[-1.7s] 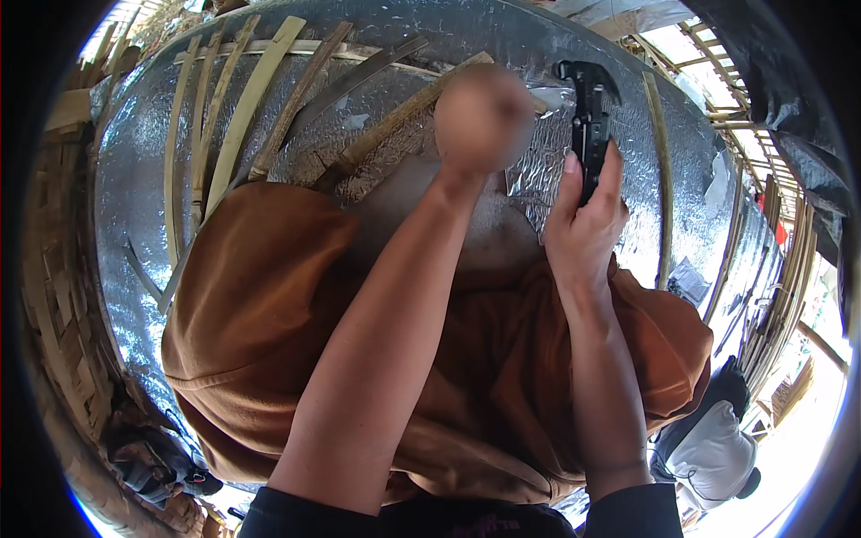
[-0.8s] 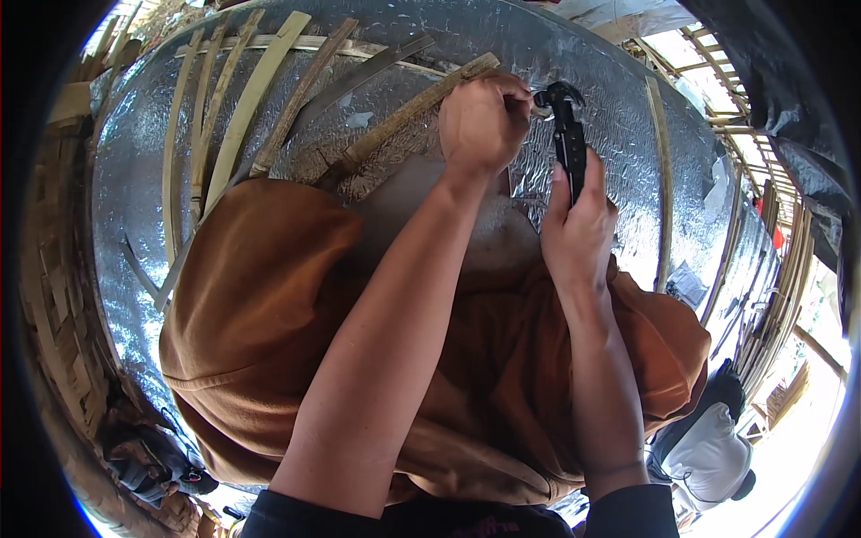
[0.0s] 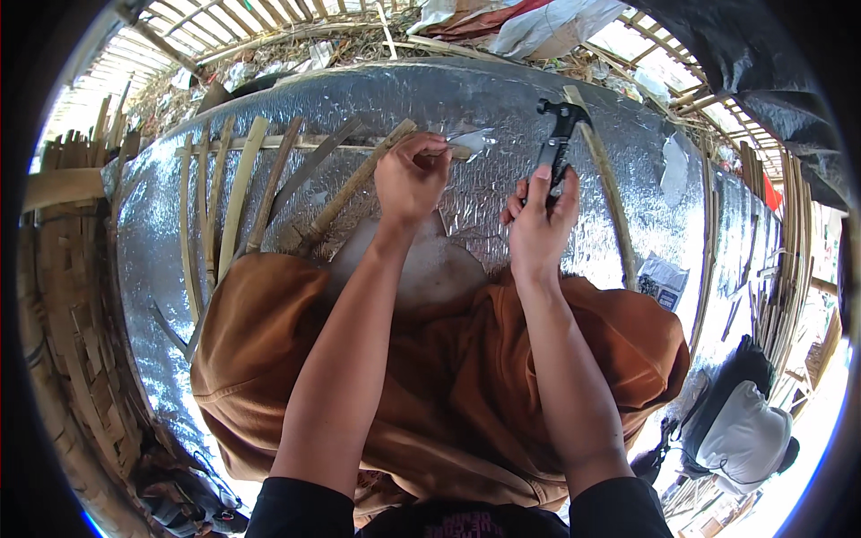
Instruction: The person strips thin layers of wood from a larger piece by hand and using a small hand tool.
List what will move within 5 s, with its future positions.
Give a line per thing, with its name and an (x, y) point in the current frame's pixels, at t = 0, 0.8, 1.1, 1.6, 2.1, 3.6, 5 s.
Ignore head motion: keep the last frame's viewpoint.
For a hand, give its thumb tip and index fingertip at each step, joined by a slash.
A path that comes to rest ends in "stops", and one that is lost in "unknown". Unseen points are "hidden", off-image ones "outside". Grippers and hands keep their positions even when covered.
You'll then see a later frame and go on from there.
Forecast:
black multi-tool hammer: (556, 155) (399, 181) (323, 141) (376, 138) (357, 133) (410, 150) (423, 174)
left hand: (440, 152)/(438, 145) (416, 175)/(414, 175) (367, 123)/(353, 137) (443, 167)/(406, 155) (415, 149)/(387, 137) (411, 169)/(397, 156) (422, 199)/(403, 171)
right hand: (539, 165)/(537, 168) (412, 220)/(424, 183) (461, 162)/(473, 140) (449, 161)/(458, 151) (451, 157)/(458, 147) (446, 155)/(452, 149) (444, 154)/(449, 152)

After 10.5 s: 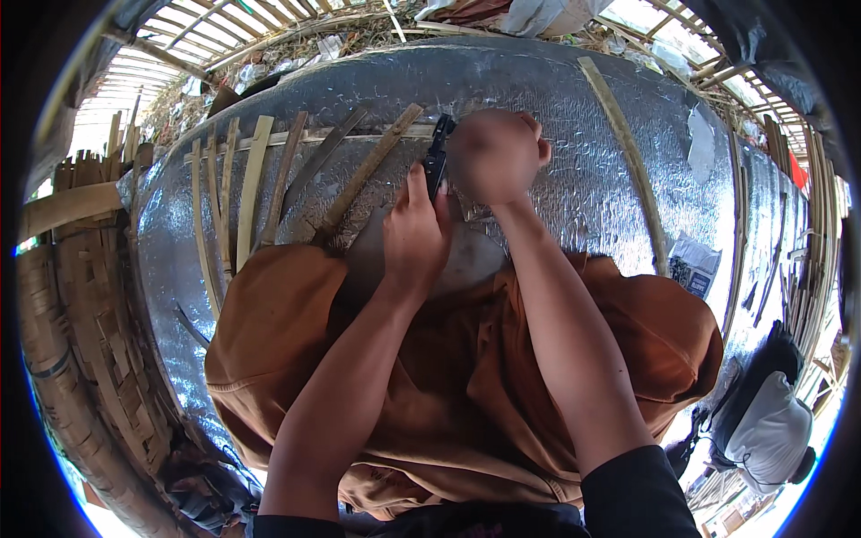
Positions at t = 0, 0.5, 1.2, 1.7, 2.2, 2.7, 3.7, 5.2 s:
black multi-tool hammer: (435, 161) (412, 150) (424, 144) (428, 135) (402, 111) (345, 141) (398, 123) (416, 139)
left hand: (438, 184)/(416, 158) (425, 169)/(408, 159) (434, 164)/(417, 158) (443, 168)/(424, 152) (439, 163)/(426, 124) (398, 168)/(374, 132) (407, 152)/(407, 145) (424, 167)/(406, 149)
right hand: (464, 137)/(465, 135) (464, 136)/(465, 131) (479, 110)/(486, 95) (481, 102)/(492, 84) (477, 117)/(489, 102) (479, 120)/(488, 108) (465, 128)/(470, 122) (458, 135)/(460, 134)

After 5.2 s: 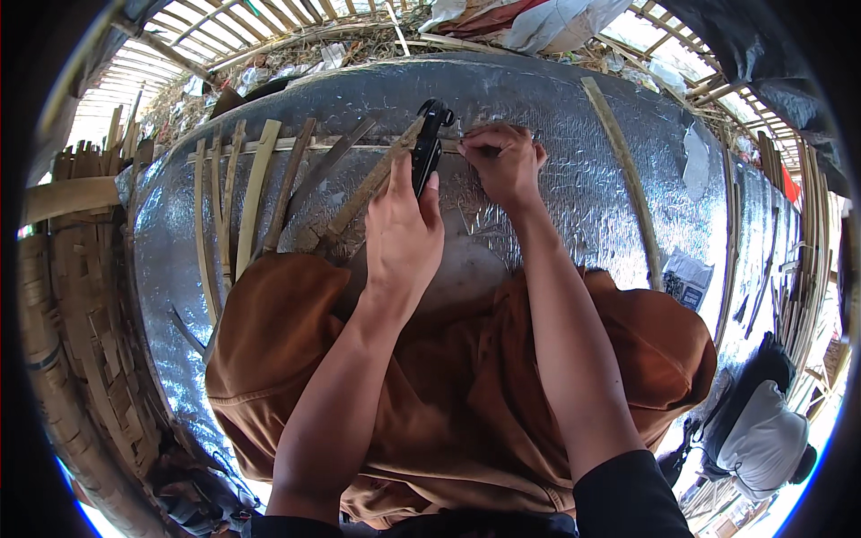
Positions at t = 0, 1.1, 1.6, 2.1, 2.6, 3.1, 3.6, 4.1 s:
black multi-tool hammer: (425, 152) (444, 165) (443, 167) (443, 177) (448, 177) (442, 177) (447, 174) (446, 171)
left hand: (432, 180)/(415, 161) (445, 197)/(421, 167) (447, 198)/(421, 166) (445, 207)/(422, 177) stops

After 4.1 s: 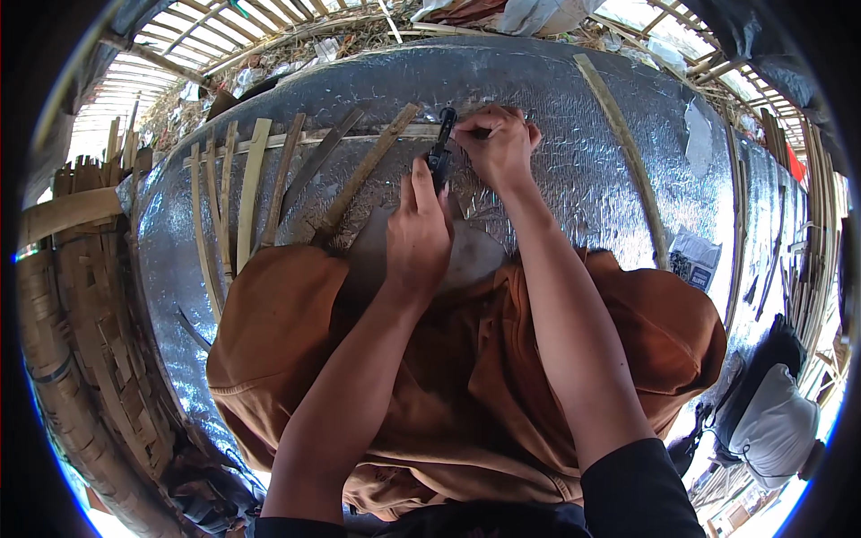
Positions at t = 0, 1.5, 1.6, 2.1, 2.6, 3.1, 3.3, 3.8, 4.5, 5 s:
black multi-tool hammer: (439, 157) (405, 132) (404, 133) (404, 126) (400, 117) (453, 198) (482, 247) (588, 435) (601, 354) (655, 238)
left hand: (440, 191)/(417, 161) (419, 155)/(390, 131) (417, 154)/(387, 129) (417, 148)/(387, 126) (415, 142)/(386, 122) (452, 221)/(421, 196) (477, 283)/(462, 250) (556, 460)/(565, 431) outside outside
right hand: (456, 137)/(460, 133) (456, 136)/(460, 133) (457, 135)/(461, 131) (457, 136)/(462, 128) (457, 143)/(477, 89) outside outside (627, 517)/(633, 452) (645, 320)/(604, 347) (680, 207)/(667, 229)

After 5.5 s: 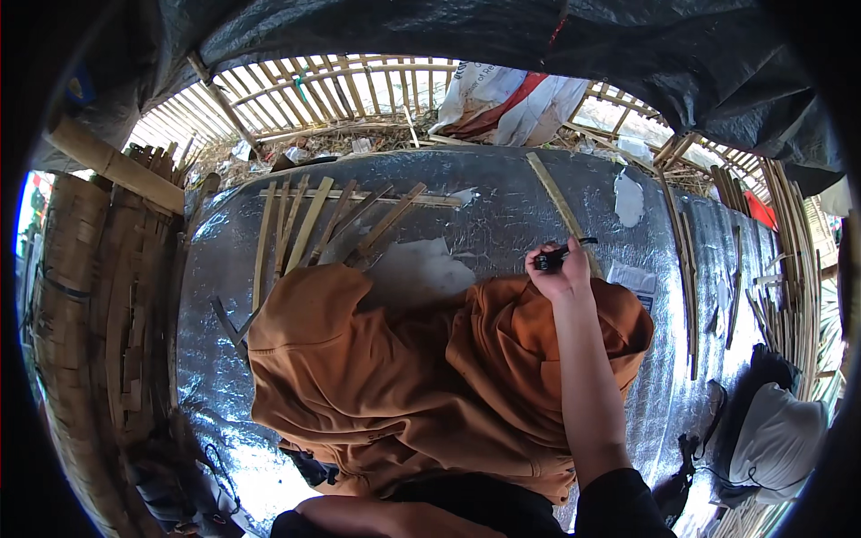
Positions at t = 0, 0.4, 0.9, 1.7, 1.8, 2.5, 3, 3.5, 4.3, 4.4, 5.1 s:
black multi-tool hammer: (556, 257) (547, 251) (541, 254) (534, 251) (534, 250) (528, 251) (524, 250) (474, 198) (467, 213) (469, 215) (469, 206)
left hand: outside outside outside (463, 220)/(455, 208) (445, 212)/(436, 198) (448, 208)/(439, 196) (450, 205)/(447, 199) stops
right hand: (569, 239)/(554, 245) (559, 236)/(547, 242) (548, 233)/(540, 242) (534, 227)/(531, 240) (533, 229)/(530, 241) (522, 239)/(521, 247) (516, 239)/(514, 249) (472, 212)/(481, 202) (467, 225)/(479, 210) (467, 228)/(478, 213) (465, 223)/(480, 203)

